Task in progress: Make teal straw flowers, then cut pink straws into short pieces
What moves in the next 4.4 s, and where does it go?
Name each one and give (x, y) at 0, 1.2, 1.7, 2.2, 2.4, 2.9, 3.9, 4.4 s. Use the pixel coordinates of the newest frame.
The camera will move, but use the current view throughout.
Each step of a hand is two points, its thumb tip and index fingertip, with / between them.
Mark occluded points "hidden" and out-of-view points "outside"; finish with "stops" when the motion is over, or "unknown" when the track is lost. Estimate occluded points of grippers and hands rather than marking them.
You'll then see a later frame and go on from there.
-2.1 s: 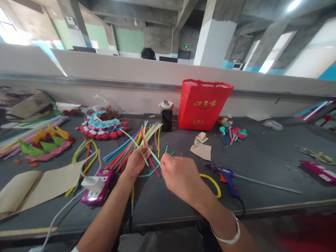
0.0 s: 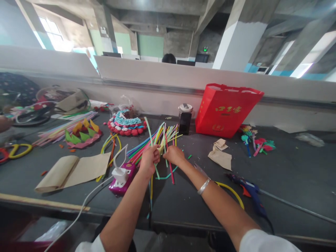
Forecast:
bunch of light green straws: (152, 146) (156, 156) (153, 153) (159, 148) (167, 151) (177, 145) (196, 158) (163, 139)
left hand: (160, 144)/(159, 147) (163, 149)/(164, 150) (159, 144)/(160, 147) (167, 146)/(169, 146) (172, 154)/(178, 152) (180, 154)/(180, 159) (192, 163)/(190, 175) (174, 152)/(177, 156)
right hand: (165, 155)/(167, 152) (157, 191)/(160, 194) (150, 239)/(157, 239) (169, 179)/(171, 184) (172, 169)/(173, 173) (175, 166)/(175, 169) unknown

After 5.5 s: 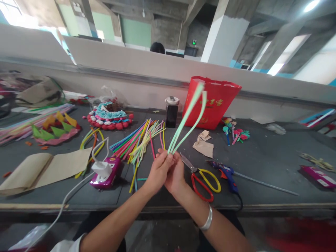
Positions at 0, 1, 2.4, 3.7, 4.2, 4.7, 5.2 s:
bunch of light green straws: (180, 133) (186, 151) (182, 148) hidden (146, 135) stops
bundle of multicolored straws: (138, 141) (138, 141) (138, 141) (139, 139) (135, 135) (141, 137) (141, 137)
left hand: (175, 154)/(172, 162) (175, 156)/(176, 166) (157, 151)/(154, 150) (132, 145)/(131, 145) (131, 143)/(132, 143) (140, 139)/(140, 139) (142, 139)/(144, 140)
right hand: (175, 149)/(162, 152) (212, 131)/(210, 140) (179, 145)/(181, 150) unknown

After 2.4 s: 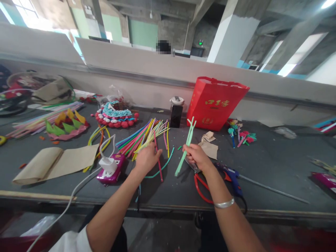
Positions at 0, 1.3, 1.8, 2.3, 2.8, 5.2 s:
bunch of light green straws: (186, 147) hidden (151, 134) (151, 134) (151, 134) hidden
bunch of pink straws: hidden hidden hidden (141, 137) (143, 138) (164, 116)
bundle of multicolored straws: (144, 139) (143, 137) (138, 132) (146, 135) stops
left hand: (160, 150)/(158, 149) (136, 143)/(136, 143) (136, 141)/(137, 141) (144, 137)/(144, 137) (146, 137)/(148, 138) (153, 138)/(151, 141)

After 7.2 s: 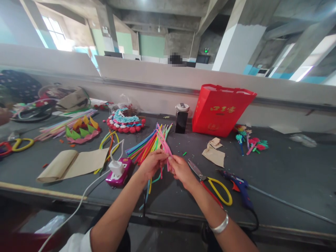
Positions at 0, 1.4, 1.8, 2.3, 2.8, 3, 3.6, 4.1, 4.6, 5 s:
bunch of pink straws: (165, 147) (172, 144) (174, 146) (174, 145) (173, 145) (172, 148) (179, 144) (174, 145) (186, 151) (185, 159)
left hand: (171, 156)/(166, 158) (147, 148)/(148, 146) (152, 147)/(152, 143) (169, 150)/(165, 137) (173, 155)/(160, 135) (173, 155)/(162, 137) (181, 159)/(183, 159) (178, 156)/(179, 157) (185, 163)/(181, 169) (179, 159)/(179, 164)
right hand: (167, 159)/(168, 165) (175, 154)/(176, 160) (174, 155)/(175, 161) (173, 154)/(174, 161) (171, 157)/(172, 163) (171, 159)/(171, 164) (176, 164)/(175, 170) (174, 168)/(174, 173) (187, 158)/(186, 158) (187, 160)/(186, 162)

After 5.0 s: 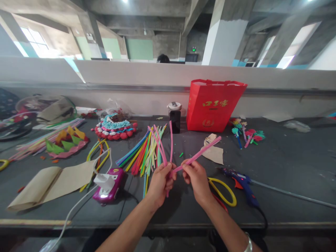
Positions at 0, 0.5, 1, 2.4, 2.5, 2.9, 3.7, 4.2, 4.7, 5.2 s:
bunch of pink straws: (181, 162) (193, 160) (193, 159) (192, 150) (193, 150) (191, 150) (192, 148) (193, 149) stops
left hand: (174, 164)/(175, 169) (185, 170)/(186, 182) (184, 168)/(183, 180) (151, 161)/(151, 158) (144, 158)/(147, 156) (134, 153)/(133, 145) (154, 148)/(153, 148) (152, 148)/(152, 146) (154, 135)/(151, 137) (162, 158)/(161, 164)

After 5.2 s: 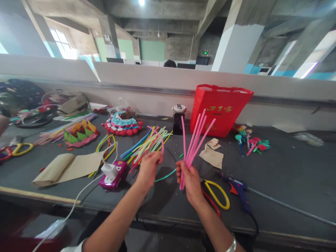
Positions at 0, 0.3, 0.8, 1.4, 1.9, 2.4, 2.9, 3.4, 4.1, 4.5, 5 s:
bunch of pink straws: (191, 152) (195, 153) (194, 153) (193, 154) (176, 154) (178, 160) (172, 162) (169, 164) (181, 165) (180, 157) (136, 141)
long teal straw: (169, 175) (169, 175) (175, 160) (145, 171) (149, 161) (149, 161) (149, 161) (149, 161) (149, 161) (149, 161) hidden
left hand: (161, 155)/(160, 160) (177, 176)/(178, 177) (173, 168)/(177, 166) (160, 149)/(163, 147) (172, 158)/(173, 159) (153, 146)/(155, 147) (172, 158)/(176, 163) (169, 157)/(172, 157) (180, 171)/(183, 162) (182, 183)/(185, 175) (151, 142)/(153, 148)
right hand: (181, 161)/(177, 164) (186, 159)/(181, 161) (187, 159)/(184, 163) (183, 160)/(180, 165) (170, 166)/(170, 173) (170, 169)/(170, 176) (165, 174)/(169, 182) (166, 171)/(166, 181) (161, 175)/(165, 177) (159, 178)/(166, 181) (141, 234)/(141, 230)

